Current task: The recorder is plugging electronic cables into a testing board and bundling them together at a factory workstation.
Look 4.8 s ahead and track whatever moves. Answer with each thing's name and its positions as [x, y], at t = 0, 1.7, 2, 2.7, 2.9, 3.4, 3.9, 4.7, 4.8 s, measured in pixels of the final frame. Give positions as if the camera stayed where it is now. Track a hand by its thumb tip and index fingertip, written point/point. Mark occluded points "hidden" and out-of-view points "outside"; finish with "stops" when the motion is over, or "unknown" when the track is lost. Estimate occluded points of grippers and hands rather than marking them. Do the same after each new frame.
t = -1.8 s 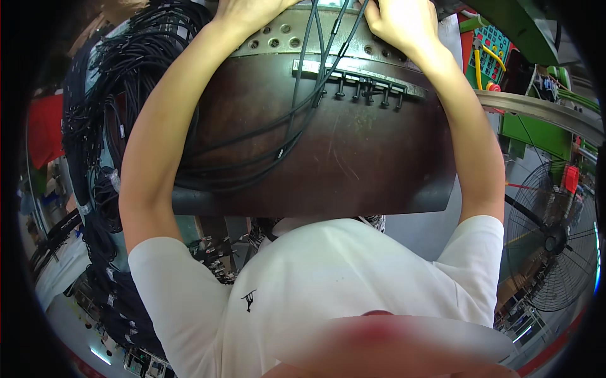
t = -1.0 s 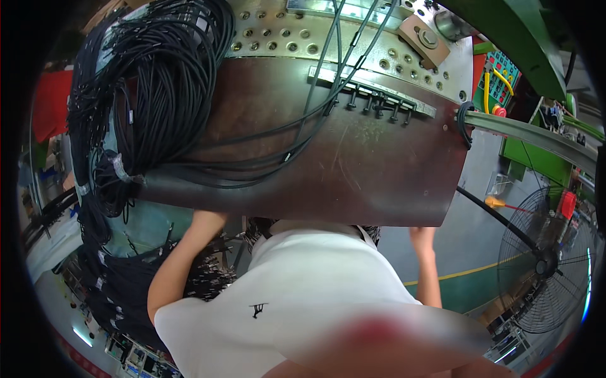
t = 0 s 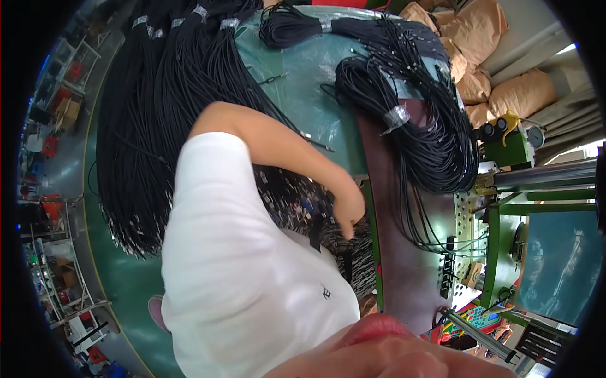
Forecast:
long tied bundle of black cables: hidden [499, 371] [472, 276] [421, 269] [435, 279] [437, 279] [437, 284] [440, 278] [432, 273]
right hand: [391, 341]/[393, 334] outside/[507, 315] [435, 332]/[459, 322] [423, 320]/[427, 323] [437, 333]/[440, 334] outside unknown

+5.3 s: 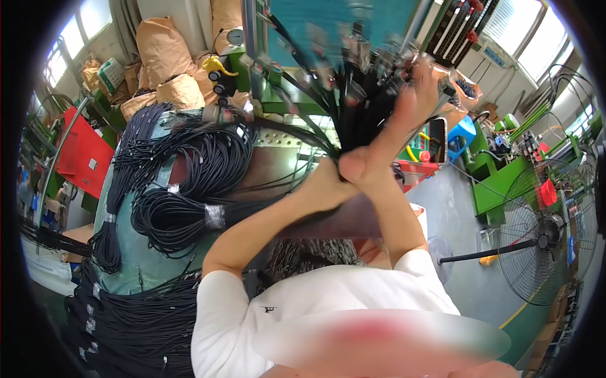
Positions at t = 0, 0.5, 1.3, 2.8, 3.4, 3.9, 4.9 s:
long tied bundle of black cables: [317, 210] [299, 165] [303, 214] [290, 198] [305, 210] [283, 211] [283, 211]
black plastic comb-shaped runner: [329, 165] [329, 165] [329, 165] [329, 165] [328, 167] [421, 176] hidden
left hand: [352, 177]/[345, 166] [328, 161]/[327, 144] [339, 181]/[343, 172] [219, 191]/[224, 161] [320, 196]/[317, 177] [312, 183]/[318, 174] [377, 192]/[379, 199]
right hand: [347, 130]/[389, 95] [443, 179]/[444, 168] [367, 144]/[420, 121] [352, 214]/[366, 184] [330, 168]/[333, 149] [405, 182]/[413, 170] [391, 204]/[382, 200]

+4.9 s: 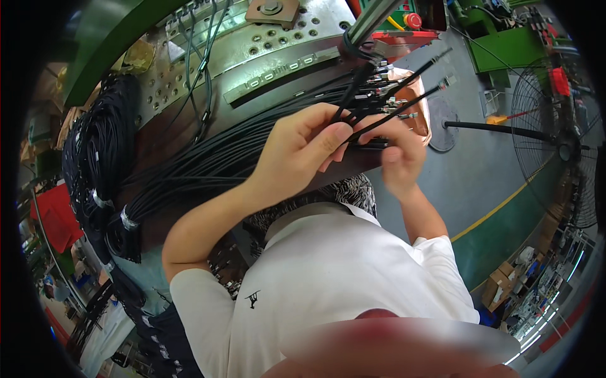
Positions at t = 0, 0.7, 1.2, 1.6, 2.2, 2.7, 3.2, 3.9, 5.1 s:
bunch of four black cables: [343, 125] [250, 153] [263, 172] [265, 176] [276, 172] [281, 171] [285, 165] [287, 162] [284, 169]
left hand: [347, 128]/[355, 130] [247, 144]/[271, 144] [248, 150]/[274, 157] [252, 147]/[278, 163] [257, 137]/[291, 155] [211, 112]/[244, 86] [237, 112]/[270, 111] [248, 124]/[269, 136] [253, 113]/[278, 120]
right hand: [378, 149]/[361, 129] [285, 83]/[280, 70] [271, 97]/[265, 91] [266, 97]/[260, 90] [281, 94]/[270, 89] [312, 91]/[298, 85] [317, 95]/[305, 87] [312, 93]/[303, 86] [301, 83]/[292, 74]

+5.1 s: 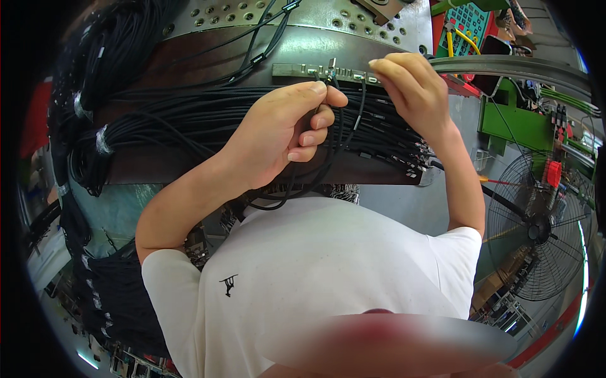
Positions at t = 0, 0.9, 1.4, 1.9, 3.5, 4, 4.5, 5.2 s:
bunch of four black cables: [256, 52] [256, 52] [298, 24] [295, 19] hidden hidden hidden hidden
bunch of four black cables: [327, 156] [343, 149] [348, 149] [348, 149] [273, 39] [292, 50] stops
left hand: [323, 85]/[342, 104] [292, 45]/[293, 40] outside/[330, 5] [303, 2]/[294, 34] outside outside outside outside
right hand: [369, 80]/[370, 68] [383, 85]/[377, 77] outside outside outside outside outside outside

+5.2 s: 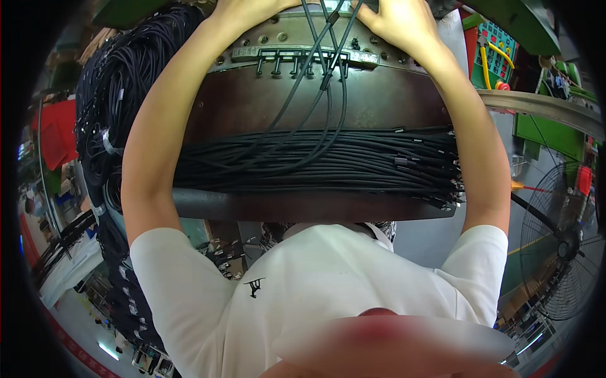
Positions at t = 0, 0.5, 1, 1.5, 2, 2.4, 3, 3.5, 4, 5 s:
left hand: outside outside outside outside outside outside [283, 5]/outside [238, 209]/[236, 199] [241, 194]/[240, 188] [315, 118]/[292, 113]
right hand: [363, 3]/outside [364, 6]/outside outside outside outside outside [399, 16]/[402, 5] [409, 203]/[418, 188] [415, 188]/[422, 175] [336, 74]/[327, 38]

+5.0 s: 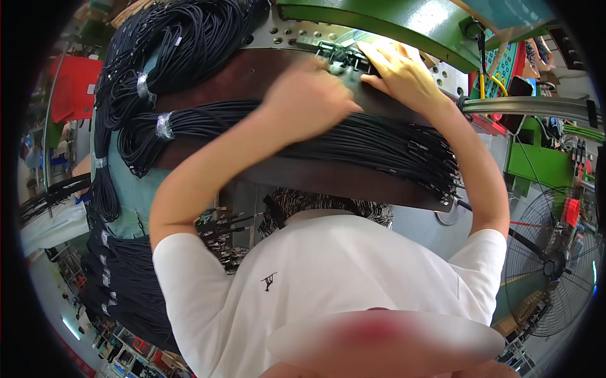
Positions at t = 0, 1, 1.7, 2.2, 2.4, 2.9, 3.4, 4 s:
black plastic comb-shaped runner: [345, 59] [495, 164] hidden hidden hidden hidden hidden hidden
bunch of four black cables: hidden hidden [431, 158] [402, 149] [357, 135] [337, 137] [339, 161] [348, 163]
left hand: [347, 103]/[329, 96] [305, 118]/[313, 90] [433, 162]/[414, 163] [403, 160]/[401, 161] [362, 137]/[370, 137] [340, 135]/[358, 134] [335, 135]/[354, 148] [343, 133]/[364, 132]
right hand: [366, 76]/[365, 46] [498, 181]/[503, 170] [401, 189]/[406, 180] [434, 125]/[407, 119] [380, 126]/[356, 117] [376, 110]/[374, 92] [360, 104]/[365, 97] [383, 109]/[383, 102]

